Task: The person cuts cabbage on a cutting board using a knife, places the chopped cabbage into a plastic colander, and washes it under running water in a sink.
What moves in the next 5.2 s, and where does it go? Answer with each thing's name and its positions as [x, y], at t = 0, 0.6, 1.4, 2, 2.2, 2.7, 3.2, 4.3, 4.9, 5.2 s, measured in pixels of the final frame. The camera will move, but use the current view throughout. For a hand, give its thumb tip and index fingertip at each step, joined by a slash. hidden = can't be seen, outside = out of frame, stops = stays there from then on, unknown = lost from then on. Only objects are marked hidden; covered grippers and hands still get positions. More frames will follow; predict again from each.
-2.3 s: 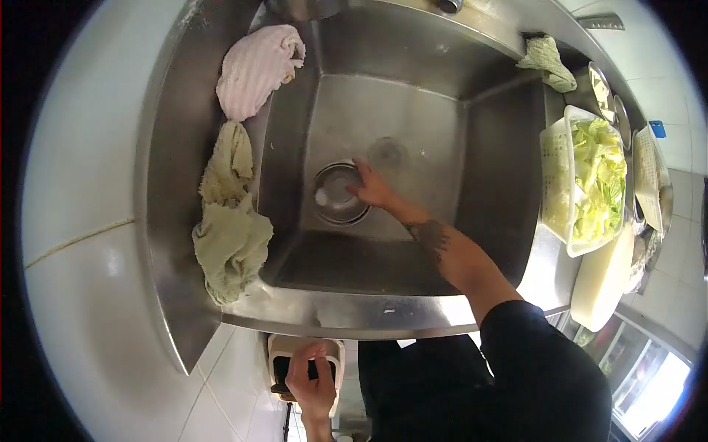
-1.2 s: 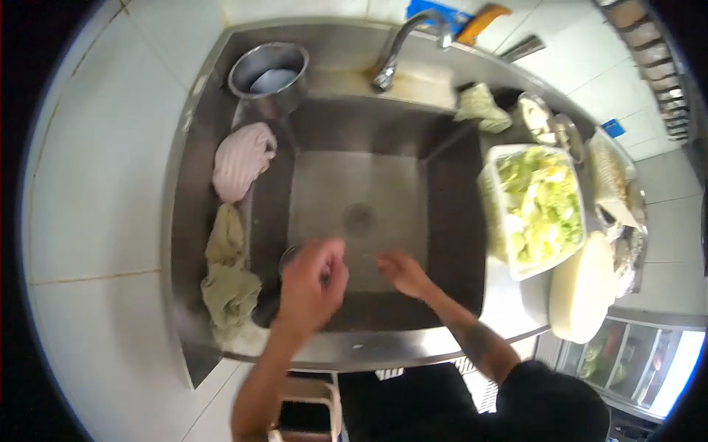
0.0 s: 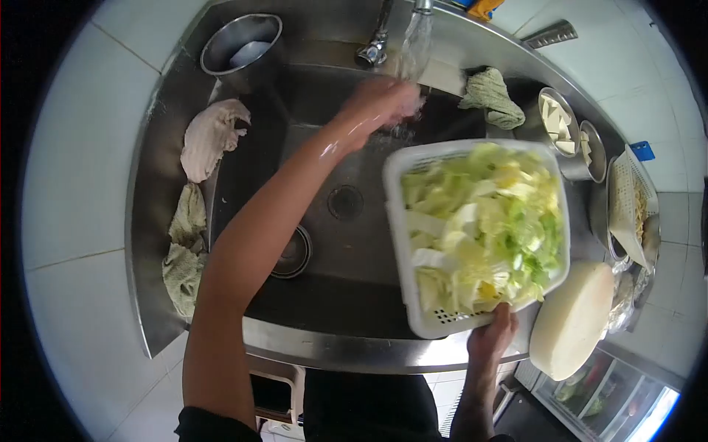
white plastic colander of chopped cabbage: [478, 234] [364, 178] [323, 248] [301, 303] [310, 275] [349, 193] [336, 226] [268, 337] stops
left hand: [413, 90]/[411, 98] [286, 213]/[303, 197] [207, 269]/[229, 249] [167, 358]/[189, 337] [186, 335]/[203, 313] [296, 193]/[302, 187] [238, 268]/[251, 254] [217, 379]/[226, 361] [214, 369]/[223, 351] [215, 368]/[223, 351]
right hand: [489, 311]/[489, 307] [393, 239]/[387, 242] [400, 228]/[407, 229] [372, 256]/[378, 258] [394, 225]/[398, 231] [408, 160]/[415, 160] [425, 137]/[422, 142] [368, 186]/[378, 172] [344, 221]/[340, 206] [285, 199]/[277, 183]

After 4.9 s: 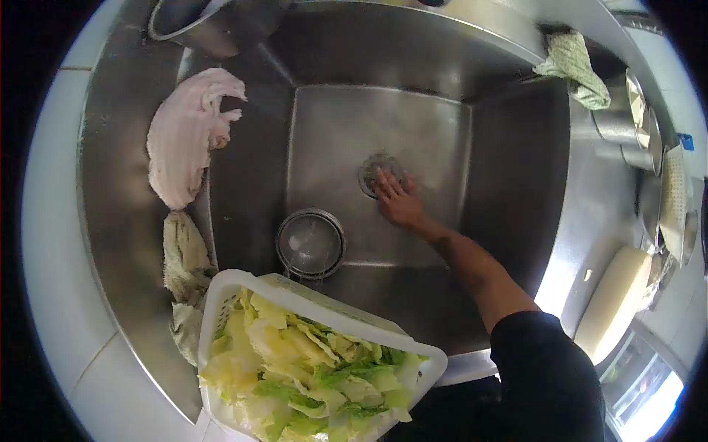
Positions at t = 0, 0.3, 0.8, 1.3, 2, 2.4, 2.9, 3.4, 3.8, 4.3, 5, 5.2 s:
white plastic colander of chopped cabbage: [310, 362] [307, 365] [310, 362] [306, 362] [373, 198] [396, 142] [388, 140] [394, 134] stops
left hand: [261, 411]/[265, 386] [263, 411]/[265, 385] [266, 421]/[268, 395] [265, 436]/[264, 408] [309, 245]/[307, 220] [334, 143]/[333, 127] [334, 171]/[313, 157] [396, 147]/[394, 135] [408, 173]/[408, 127] [393, 137]/[391, 109] [379, 149]/[385, 118] [383, 137]/[394, 111]
right hand: [381, 203]/[375, 185] [304, 184]/[291, 166] [377, 189]/[372, 180] [382, 182]/[383, 176] [462, 142]/[460, 144] [464, 109]/[462, 120] outside [470, 118]/[455, 114] [428, 134]/[436, 103] [418, 127]/[424, 105] [580, 103]/[570, 86] [434, 140]/[436, 120]

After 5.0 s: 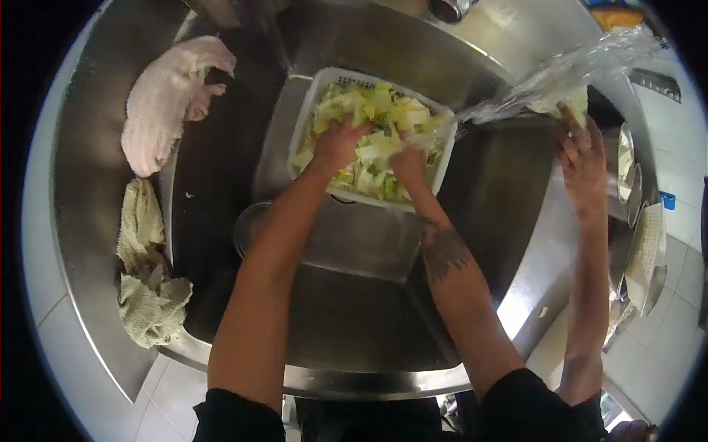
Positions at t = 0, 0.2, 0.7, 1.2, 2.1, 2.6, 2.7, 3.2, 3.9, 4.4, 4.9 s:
left hand: [355, 153]/[368, 124] [362, 143]/[378, 119] [354, 170]/[372, 131] [363, 137]/[380, 120] [383, 184]/[404, 135] [386, 143]/[402, 130] [386, 143]/[402, 125] [363, 164]/[380, 139] [348, 161]/[370, 128] [370, 144]/[386, 127] [390, 155]/[404, 132]
right hand: [567, 147]/[561, 129] [412, 156]/[419, 136] [378, 161]/[396, 127] [397, 160]/[413, 143] [437, 129]/[434, 116] [420, 136]/[418, 123] [414, 147]/[409, 133] [392, 159]/[402, 139] [375, 172]/[394, 143] [420, 153]/[430, 136] [425, 139]/[422, 124]

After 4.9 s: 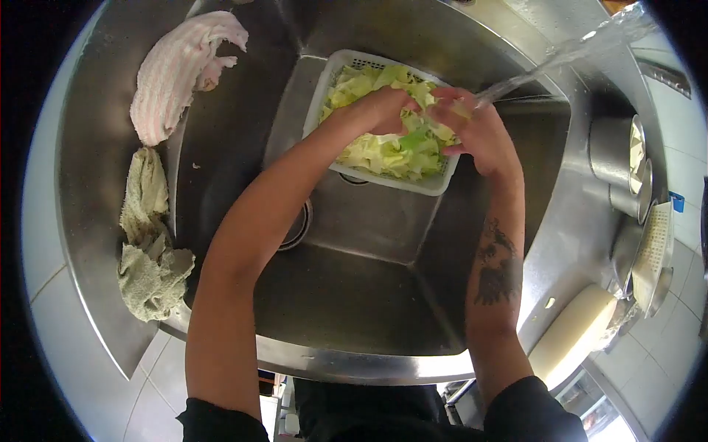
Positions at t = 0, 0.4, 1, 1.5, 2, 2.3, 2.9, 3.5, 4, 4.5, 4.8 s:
left hand: [401, 132]/[415, 111] [397, 142]/[412, 128] [439, 127]/[448, 115] [467, 74]/[484, 87] [319, 99]/[315, 104] [319, 92]/[312, 117] [312, 88]/[307, 114] [351, 114]/[338, 76] [380, 130]/[400, 103] [364, 140]/[386, 108] [383, 130]/[400, 117]
right hand: [437, 114]/[434, 101] [437, 98]/[428, 95] [453, 93]/[434, 87] [500, 99]/[489, 85] [463, 138]/[457, 143] [470, 142]/[460, 152] [476, 148]/[460, 156] [436, 134]/[472, 122] [426, 129]/[434, 109] [389, 146]/[399, 116] [429, 131]/[436, 119]

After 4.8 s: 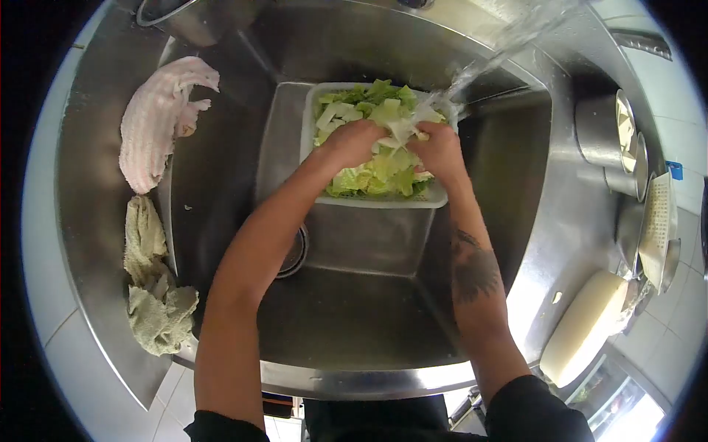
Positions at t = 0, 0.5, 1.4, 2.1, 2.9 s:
left hand: [365, 148]/[380, 133] [391, 140]/[399, 118] [409, 103]/[401, 113] [414, 134]/[409, 127] [297, 132]/[297, 152]
right hand: [409, 143]/[416, 129] [421, 107]/[411, 97] [404, 128]/[399, 119] [426, 122]/[431, 113] [447, 148]/[444, 155]

